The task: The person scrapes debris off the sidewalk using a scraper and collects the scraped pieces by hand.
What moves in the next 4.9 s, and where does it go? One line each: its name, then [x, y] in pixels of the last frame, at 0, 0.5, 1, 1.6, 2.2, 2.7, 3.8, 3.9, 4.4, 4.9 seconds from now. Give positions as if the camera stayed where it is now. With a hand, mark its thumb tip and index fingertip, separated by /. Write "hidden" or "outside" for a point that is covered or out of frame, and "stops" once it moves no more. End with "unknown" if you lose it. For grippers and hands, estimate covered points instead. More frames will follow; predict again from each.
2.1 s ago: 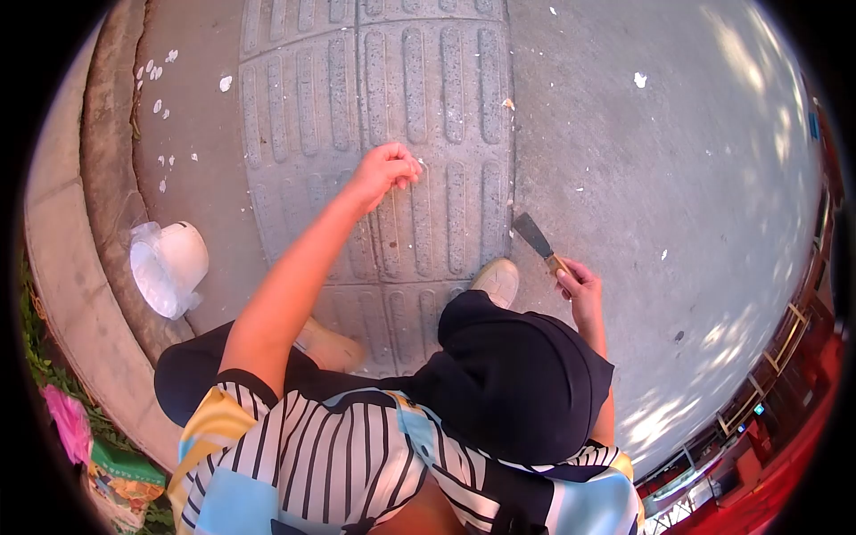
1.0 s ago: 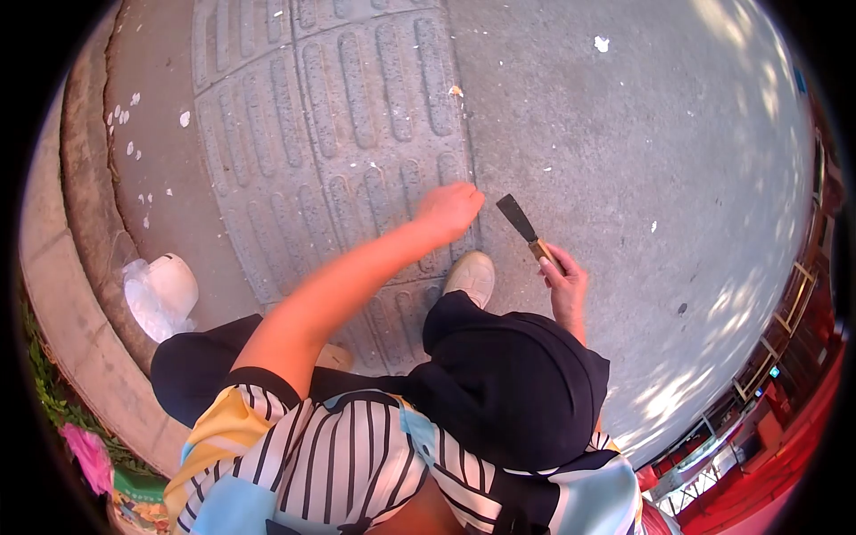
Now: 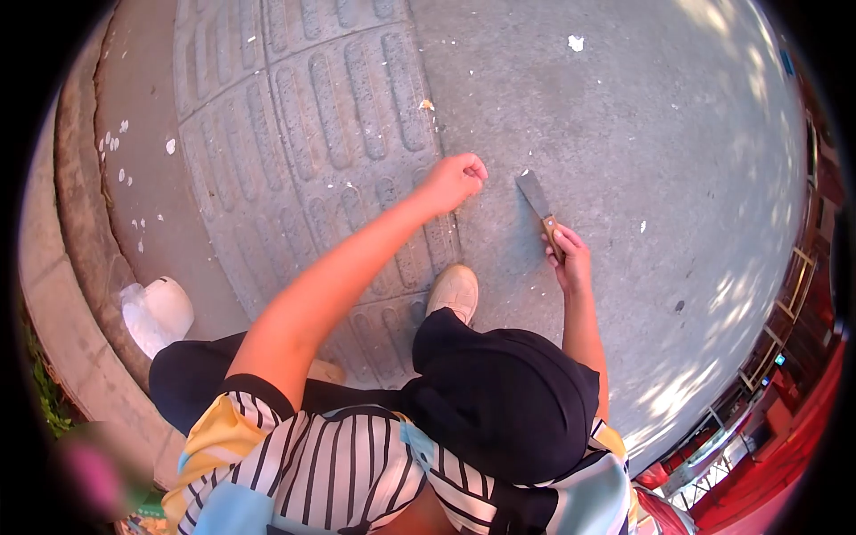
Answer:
wooden-handled metal scraper: [543, 215] [549, 204] [550, 197] [550, 192] [519, 181] [476, 193] [379, 205] [365, 212] [372, 312] [529, 215]
left hand: [480, 183]/[482, 179] [521, 161]/[532, 149] [522, 165]/[532, 154] [511, 173]/[522, 162] [494, 138]/[501, 143] [367, 171]/[370, 164] [117, 326]/[117, 321] [125, 336]/[124, 325] [138, 326]/[135, 325] [132, 238]/[130, 215]
right hand: [556, 232]/[550, 224] [562, 224]/[556, 217] [565, 214]/[560, 208] [566, 204]/[561, 199] [545, 196]/[536, 190] [501, 207]/[495, 201] [398, 209]/[395, 205] [382, 216]/[380, 212] [391, 337]/[394, 319] [539, 245]/[530, 237]

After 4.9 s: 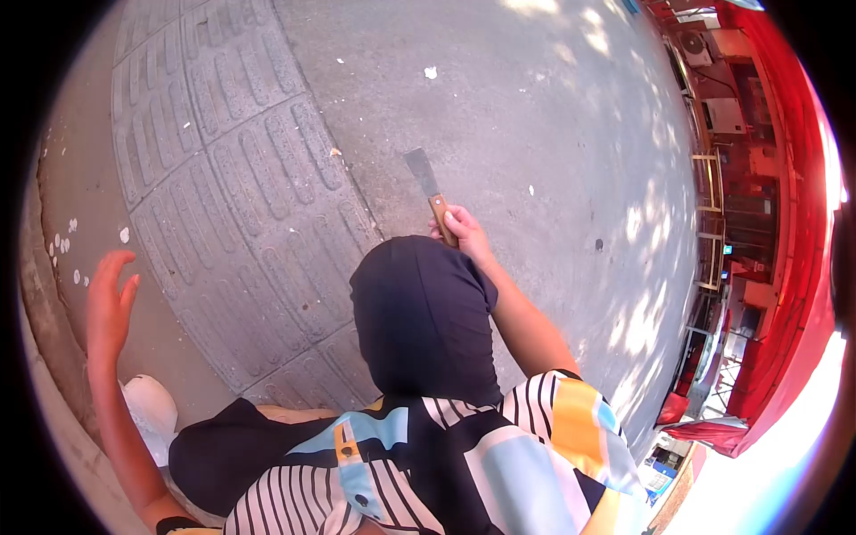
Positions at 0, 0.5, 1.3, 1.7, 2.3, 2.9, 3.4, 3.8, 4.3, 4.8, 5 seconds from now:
wooden-handled metal scraper: [433, 195] [529, 211] [529, 200] [532, 197] [531, 196] [520, 178] [486, 119] [481, 112] [484, 112] [500, 152] [500, 147]
large jagged white flake: [431, 72] [431, 72] [431, 72] [431, 72] [431, 72] [424, 72] [451, 94] [449, 92] [443, 93] [460, 114] [461, 118]
speckled white flake: [531, 190] [531, 190] [531, 190] [513, 171] [512, 177] [499, 159] [461, 102] [460, 103] [464, 112] [468, 121] [468, 121]
left hand: [128, 280]/[126, 258] [402, 162]/[402, 152] [504, 179]/[513, 170] [510, 177]/[516, 172] [501, 174]/[511, 164] [426, 77]/[413, 68] [448, 94]/[446, 90] [448, 96]/[448, 90] [441, 86]/[442, 89] [468, 120]/[462, 116] [465, 123]/[460, 117]
right hand: [448, 212]/[440, 211] [522, 222]/[523, 224] [541, 206]/[536, 206] [544, 203]/[538, 203] [544, 203]/[538, 202] [533, 184]/[526, 184] [499, 126]/[493, 127] [494, 117]/[488, 119] [500, 123]/[496, 118] [515, 159]/[508, 158] [514, 153]/[507, 153]

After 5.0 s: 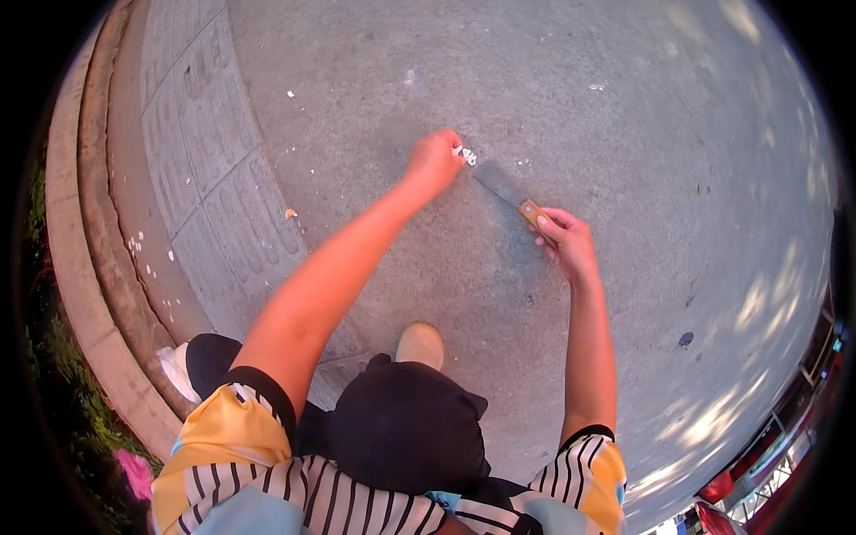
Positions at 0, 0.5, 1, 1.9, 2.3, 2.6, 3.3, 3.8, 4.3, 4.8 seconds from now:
wooden-handled metal scraper: [520, 202] [505, 187] [430, 154] [319, 95] [319, 99] [316, 99] [305, 97] [208, 125] [136, 118] [152, 152]
large jagged white flake: [457, 151] [428, 149] [333, 163] hidden hidden hidden hidden [199, 146] hidden hidden
left hand: [463, 160]/[457, 148] [432, 131]/[441, 136] [332, 137]/[337, 143] [291, 100]/[290, 96] [295, 98]/[290, 93] [286, 94]/[286, 92] [272, 96]/[279, 90] [197, 129]/[204, 130] [173, 188]/[171, 185] [188, 181]/[185, 179]
right hand: [540, 218]/[535, 213] [524, 206]/[519, 197] [457, 169]/[454, 161] [334, 100]/[339, 98] [332, 104]/[337, 103] [330, 102]/[333, 101] [318, 101]/[322, 100] [217, 131]/[221, 120] [128, 127]/[142, 117] [145, 154]/[155, 150]

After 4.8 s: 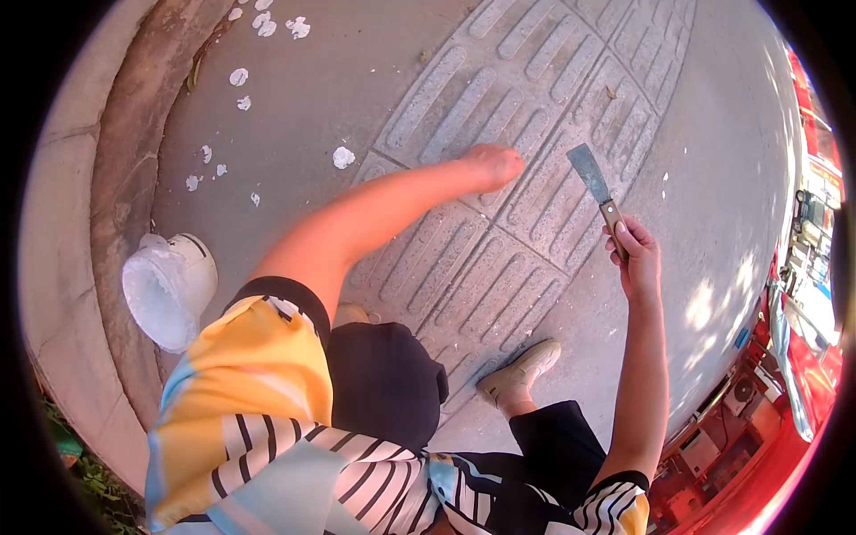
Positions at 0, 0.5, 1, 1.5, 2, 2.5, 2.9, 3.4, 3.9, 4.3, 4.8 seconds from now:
wooden-handled metal scraper: [603, 199] [555, 213] [538, 213] [412, 164] [394, 174] [371, 181] [388, 175] [346, 210] [334, 211] [428, 176] [659, 264]
large round white flake: [344, 158] [344, 158] [344, 158] [344, 158] [342, 159] [313, 168] [210, 239] hidden hidden hidden hidden
left hand: [507, 178]/[507, 170] [485, 158]/[482, 147] [486, 162]/[485, 161] [323, 167]/[323, 162] [338, 168]/[328, 159] [279, 149]/[303, 156] [181, 226]/[201, 224] [211, 258]/[195, 239] [211, 178]/[180, 179] [244, 143]/[217, 125] [467, 115]/[487, 83]
right hand: [620, 224]/[611, 217] [570, 231]/[564, 226] [552, 233]/[546, 224] [434, 177]/[429, 172] [417, 181]/[412, 178] [396, 191]/[393, 181] [412, 190]/[410, 177] [369, 220]/[367, 212] [356, 228]/[354, 214] [457, 199]/[451, 186] [659, 280]/[653, 271]

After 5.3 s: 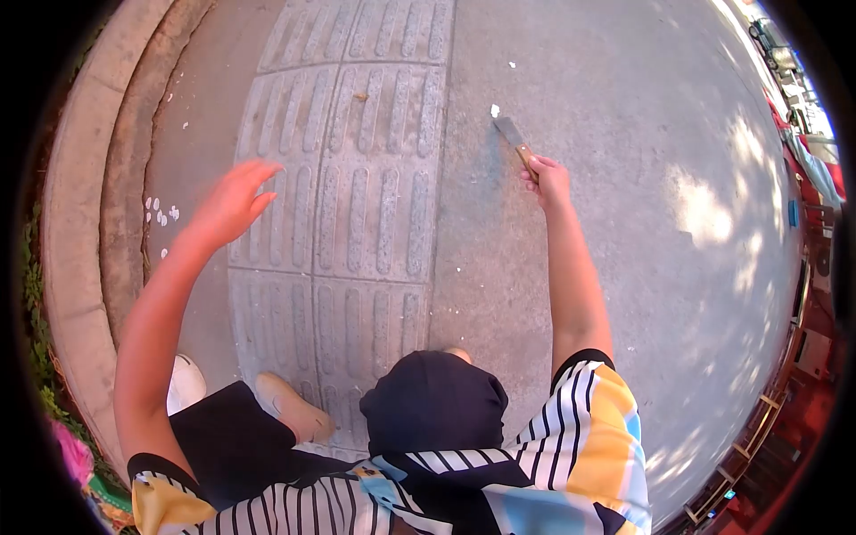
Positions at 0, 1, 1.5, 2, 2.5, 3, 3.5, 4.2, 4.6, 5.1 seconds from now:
wooden-handled metal scraper: [519, 146] [436, 40] [518, 43] [522, 65] [539, 87] [541, 126] [532, 120] [440, 61] [266, 130] [156, 199]
tiny white flake: [512, 64] [512, 64] [512, 64] [512, 64] [512, 64] [501, 118] [502, 117] hidden hidden hidden
left hand: [267, 192]/[276, 168] [266, 113]/[264, 106] [285, 136]/[283, 129] [417, 125]/[413, 117] [474, 116]/[474, 100] [494, 113]/[493, 102] [486, 101]/[482, 93] [356, 99]/[365, 107] [144, 301]/[152, 299] [141, 311]/[132, 304]
right hand: [534, 158]/[530, 157] [449, 32]/[456, 21] [525, 42]/[527, 43] [534, 70]/[528, 67] [559, 102]/[556, 92] [560, 128]/[555, 129] [551, 120]/[545, 122] [464, 63]/[459, 62] [282, 115]/[282, 115] [156, 188]/[154, 183]

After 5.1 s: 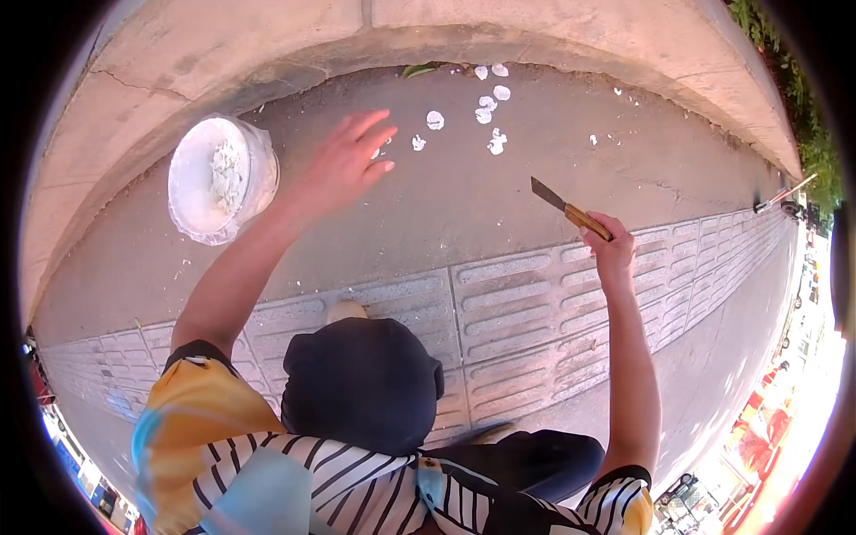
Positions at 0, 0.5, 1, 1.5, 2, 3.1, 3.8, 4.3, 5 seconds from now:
wooden-handled metal scraper: [566, 207] [511, 94] [502, 95] [496, 86] [477, 91] [506, 142] [589, 128] [577, 140] [578, 154]
ragged white flake: [498, 142] [498, 142] [498, 142] [498, 142] [498, 142] [494, 139] [468, 157] stops
round white flake: [502, 92] [502, 92] [488, 97] [467, 112] stops
round white flake: [500, 70] [500, 70] [500, 70] [476, 87] [458, 90] [423, 126] stops
left hand: [384, 164]/[390, 131] [393, 159]/[395, 141] [359, 167]/[358, 149] [351, 166]/[349, 150] [341, 171]/[337, 150] [386, 179]/[382, 148] stops
right hand: [587, 231]/[591, 216] [528, 107]/[526, 97] [517, 106]/[515, 96] [519, 103]/[512, 91] [497, 108]/[491, 95] [514, 161]/[514, 146] [596, 145]/[601, 136] [582, 153]/[585, 148] [585, 166]/[588, 162]

